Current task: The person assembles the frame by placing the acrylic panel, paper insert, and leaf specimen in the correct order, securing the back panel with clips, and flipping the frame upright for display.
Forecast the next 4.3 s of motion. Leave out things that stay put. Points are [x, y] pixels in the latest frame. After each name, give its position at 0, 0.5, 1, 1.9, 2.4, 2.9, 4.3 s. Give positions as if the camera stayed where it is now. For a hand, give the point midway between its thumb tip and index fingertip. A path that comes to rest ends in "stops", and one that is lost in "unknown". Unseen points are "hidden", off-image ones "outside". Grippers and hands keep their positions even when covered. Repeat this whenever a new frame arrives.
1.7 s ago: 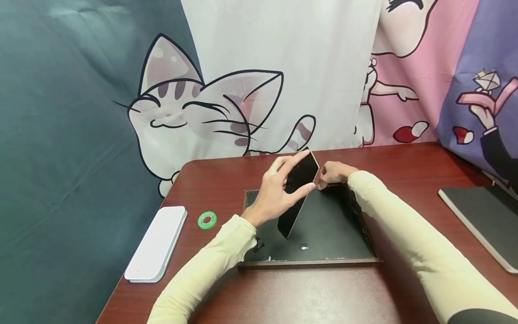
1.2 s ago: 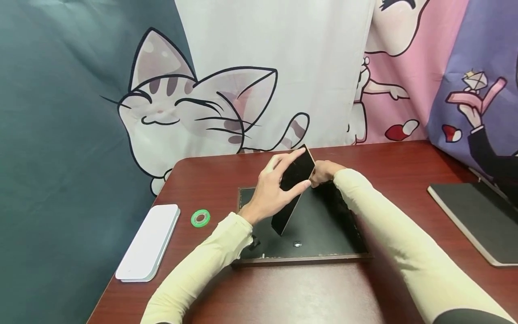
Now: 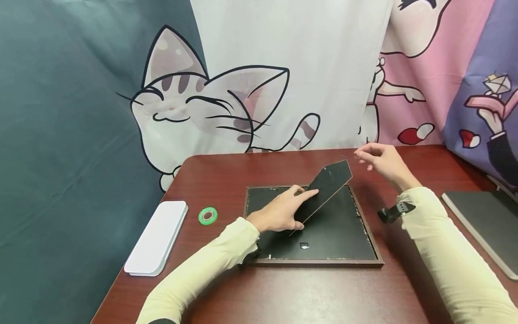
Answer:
brown wooden picture frame with kickstand: [312, 223] [312, 224] [310, 224] [310, 223] [306, 218] [302, 212] [285, 175]
left hand: [312, 210] [310, 219] [275, 215] [253, 217] [250, 205] [248, 194] [246, 127]
right hand: [355, 155] [327, 172] [312, 209] [302, 221] [301, 214] [302, 205] [297, 171]

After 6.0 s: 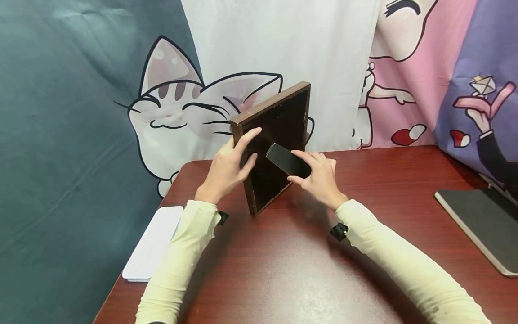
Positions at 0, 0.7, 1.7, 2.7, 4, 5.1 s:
brown wooden picture frame with kickstand: [274, 148] [285, 146] [293, 148] [295, 147] [299, 143] [290, 152]
left hand: [257, 142] [257, 148] [243, 167] [253, 168] [267, 182] [296, 192]
right hand: [289, 165] [294, 174] [299, 182] [278, 152] [308, 137] [338, 126]

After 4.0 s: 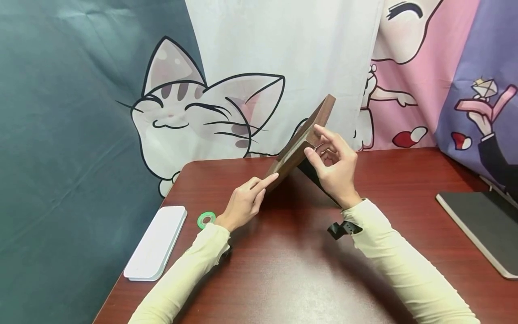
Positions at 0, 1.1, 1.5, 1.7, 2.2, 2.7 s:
brown wooden picture frame with kickstand: [301, 144] [293, 152] [293, 160] [293, 162] [291, 163] [289, 163]
left hand: [269, 182] [298, 193] [310, 202] [316, 208] [313, 201] [252, 164]
right hand: [311, 137] [340, 127] [335, 137] [331, 145] [327, 156] [329, 149]

